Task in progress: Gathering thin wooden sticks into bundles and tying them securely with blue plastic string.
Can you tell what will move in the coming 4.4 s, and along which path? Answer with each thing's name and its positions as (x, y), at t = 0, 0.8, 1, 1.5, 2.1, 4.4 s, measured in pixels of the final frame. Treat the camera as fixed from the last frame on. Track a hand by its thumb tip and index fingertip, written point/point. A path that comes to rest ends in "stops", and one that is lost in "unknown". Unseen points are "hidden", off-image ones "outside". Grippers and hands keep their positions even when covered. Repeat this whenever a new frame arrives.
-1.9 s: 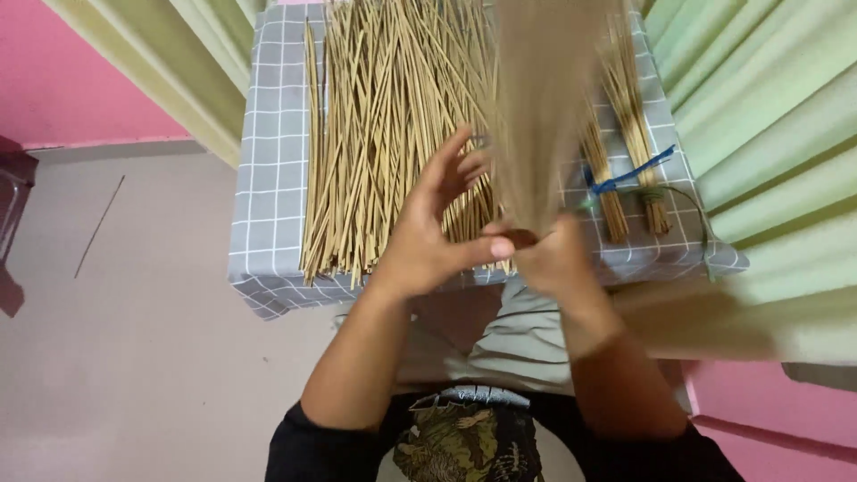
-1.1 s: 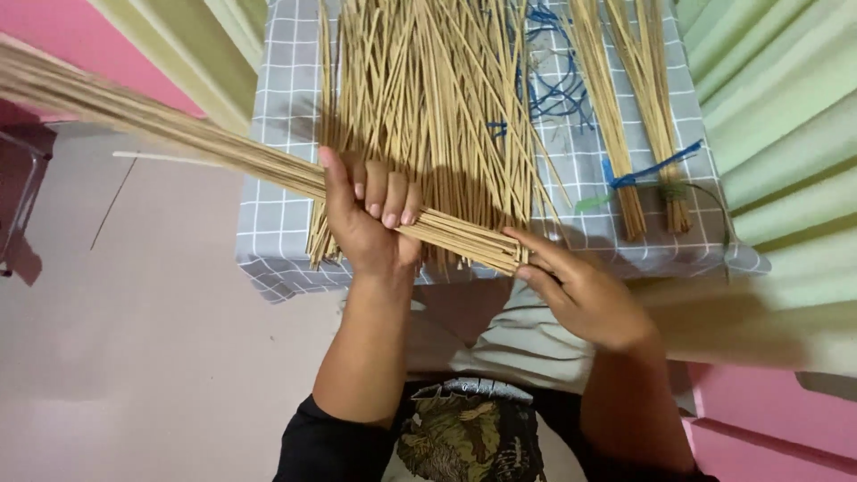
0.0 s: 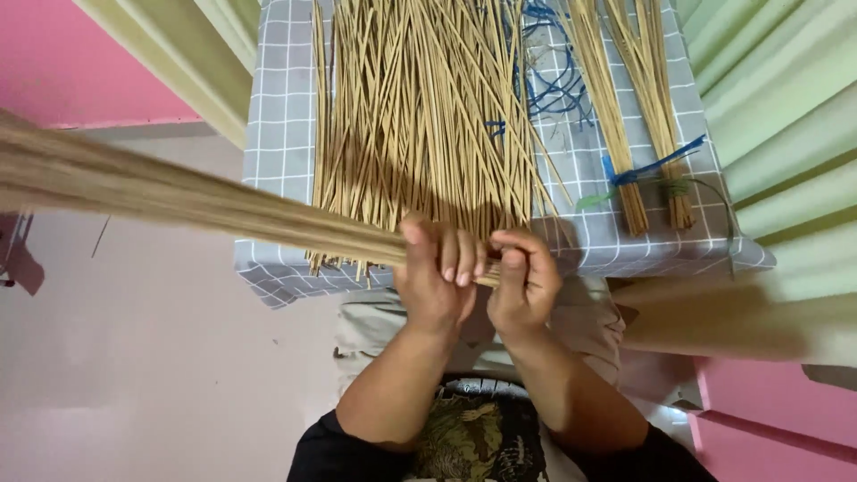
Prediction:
thick bundle of wooden sticks: (254, 214) (261, 183) (256, 196) (251, 189) (292, 160) (303, 216)
left hand: (396, 230)/(424, 256) (409, 209)/(435, 235) (417, 216)/(421, 256) (456, 261)/(444, 295) (483, 243)/(465, 253) (421, 218)/(407, 207)
right hand: (517, 254)/(494, 234) (475, 279)/(481, 242) (473, 285)/(480, 266) (449, 316)/(477, 326) (481, 303)/(507, 324) outside

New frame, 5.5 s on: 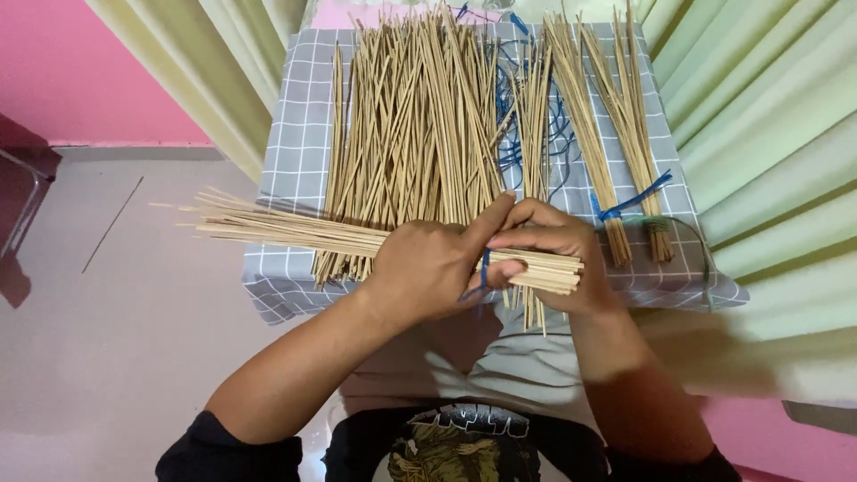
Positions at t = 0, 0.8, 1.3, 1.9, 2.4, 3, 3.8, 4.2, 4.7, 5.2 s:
thick bundle of wooden sticks: (382, 245) (277, 197) (431, 246) (401, 220) (405, 219) (364, 206) (406, 250) (402, 253) (365, 235) (353, 248)
blue plastic string: (485, 265) (448, 128) (587, 199) (529, 169) (586, 141) (482, 179) (493, 244) (506, 263) (438, 240) (461, 281)
left hand: (510, 269)/(509, 198) (317, 137)/(337, 173) (572, 261)/(557, 261) (526, 204)/(512, 199) (528, 197)/(513, 201) (504, 163)/(478, 203) (541, 264)/(487, 225) (549, 283)/(494, 201) (459, 186)/(451, 215) (486, 235)/(467, 243)
right hand: (494, 267)/(492, 241) (631, 112)/(621, 115) outside/(548, 2) (721, 55)/(703, 41) unknown

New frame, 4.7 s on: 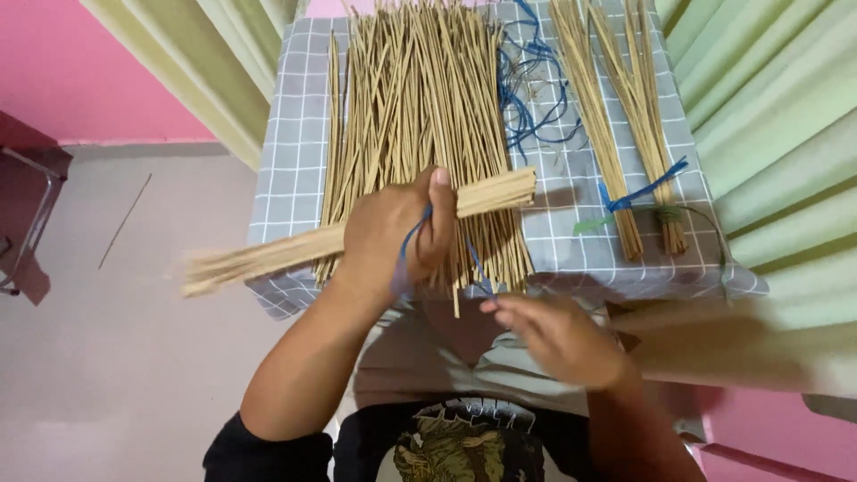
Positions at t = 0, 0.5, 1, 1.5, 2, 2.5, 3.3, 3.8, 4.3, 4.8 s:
thick bundle of wooden sticks: (359, 233) (347, 247) (326, 238) (323, 249) (324, 259) (326, 265) (312, 260) (282, 275) (285, 272) (302, 276)
blue plastic string: (435, 234) (458, 277) (462, 270) (460, 285) (461, 293) (471, 299) (459, 256) (442, 250) (442, 247) (460, 282)
left hand: (453, 180)/(447, 209) (481, 230)/(464, 237) (481, 230)/(459, 236) (473, 250)/(451, 256) (472, 263)/(453, 270) (477, 269)/(450, 281) (459, 235)/(440, 257) (436, 236)/(416, 253) (429, 233)/(415, 243) (453, 254)/(429, 275)
right hand: (508, 309)/(494, 303) (537, 283)/(501, 276) (485, 314)/(484, 325) (520, 337)/(492, 325) (520, 295)/(526, 308) (514, 287)/(523, 310) (474, 342)/(462, 332) (465, 343)/(442, 342) (456, 342)/(445, 337) (463, 320)/(461, 322)

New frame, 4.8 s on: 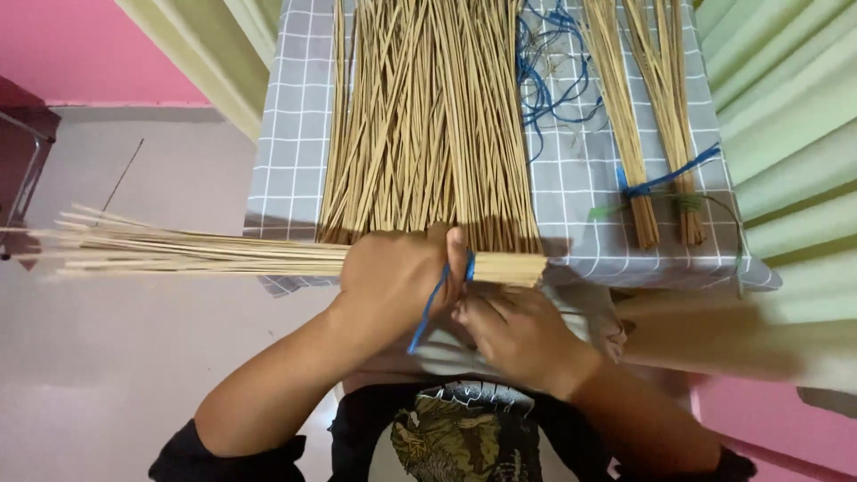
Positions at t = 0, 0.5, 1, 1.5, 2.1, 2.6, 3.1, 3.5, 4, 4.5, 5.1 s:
thick bundle of wooden sticks: (301, 258) (379, 127) (469, 125) (481, 138) (442, 149) (444, 149) (452, 159) (458, 164) (465, 165) stops
blue plastic string: (466, 268) (515, 299) (516, 320) (528, 269) (494, 272) (491, 251) (479, 262) (488, 269) (487, 268) (492, 270) (496, 271)
left hand: (460, 239)/(434, 260) (502, 249)/(495, 228) (560, 302)/(542, 289) (511, 271)/(514, 250) (475, 243)/(493, 211) (515, 223)/(506, 164) (495, 272)/(454, 222) (475, 268)/(479, 262) (482, 274)/(481, 270) (482, 277)/(487, 273) (461, 268)/(481, 258)
right hand: (467, 307)/(465, 308) (506, 302)/(506, 313) (532, 289)/(522, 317) (551, 296)/(510, 257) (512, 254)/(502, 240) (489, 273)/(478, 266) (487, 245)/(492, 218) (497, 269)/(489, 262) (500, 268)/(489, 261) (503, 266)/(495, 264) (509, 260)/(501, 257)

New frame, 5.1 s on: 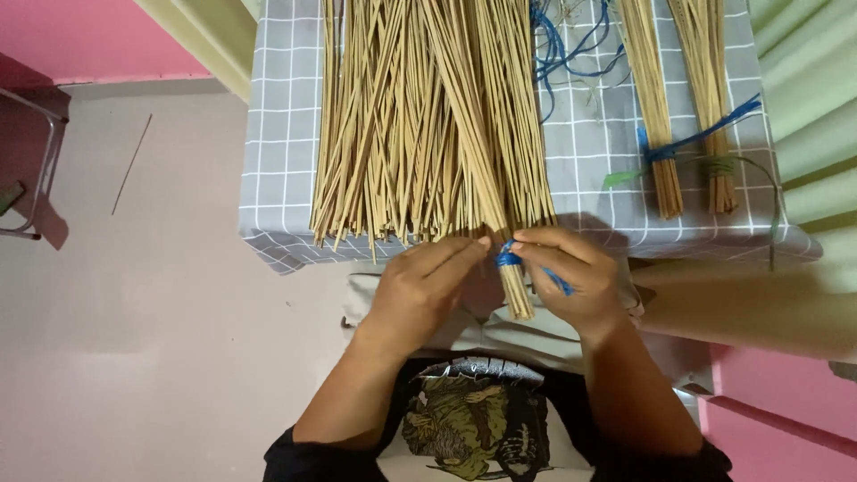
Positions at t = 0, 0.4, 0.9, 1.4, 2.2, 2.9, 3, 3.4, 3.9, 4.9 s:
thick bundle of wooden sticks: (473, 141) (476, 143) (484, 149) (485, 126) (751, 43) (693, 56) stops
blue plastic string: (508, 257) (507, 256) (514, 256) (525, 245) (758, 159) (702, 160) stops
small handful of wooden sticks: hidden hidden hidden hidden hidden (323, 92) (323, 92) (339, 92) (329, 83) (274, 48)
left hand: (468, 256)/(490, 244) (476, 265)/(489, 244) (465, 263)/(471, 259) (494, 250)/(498, 249) (498, 302)/(499, 289) (294, 148)/(284, 149) (311, 137)/(299, 157) (338, 127)/(329, 151) (331, 133)/(332, 145) (290, 106)/(302, 121)
right hand: (522, 245)/(513, 242) (524, 244)/(515, 246) (576, 244)/(572, 246) (543, 289)/(541, 236) (727, 218)/(770, 155) (667, 258)/(707, 229) (669, 260)/(706, 234) (648, 268)/(675, 236) (632, 275)/(654, 242) (631, 278)/(646, 246)

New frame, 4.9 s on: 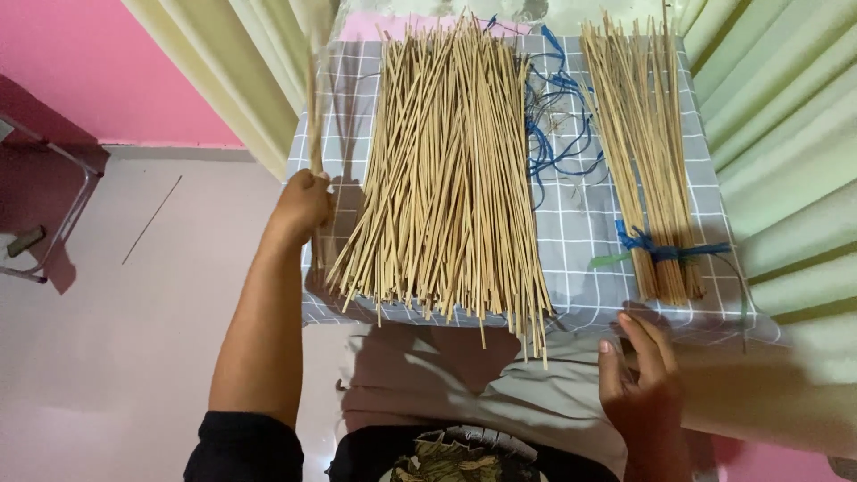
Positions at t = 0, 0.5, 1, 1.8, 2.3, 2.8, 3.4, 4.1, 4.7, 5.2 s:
small handful of wooden sticks: (316, 127) (380, 136) (423, 153) (583, 169) (570, 177) (474, 168) (504, 167) (548, 189) (584, 199) (612, 200)
left hand: (321, 173)/(328, 186) (409, 189)/(420, 185) (463, 231)/(467, 209) (503, 307)/(518, 318) (502, 310)/(505, 338) (475, 294)/(492, 321) (482, 304)/(503, 327) (492, 304)/(512, 322) (487, 303)/(502, 319) (501, 306)/(514, 331)
right hand: (610, 347)/(623, 319) (478, 334)/(467, 287) (467, 319)/(452, 292) (521, 295)/(500, 283) (532, 291)/(521, 290) (592, 283)/(571, 274) (572, 280)/(552, 274) (492, 319)/(535, 274) (551, 294)/(537, 272) (525, 293)/(522, 295)

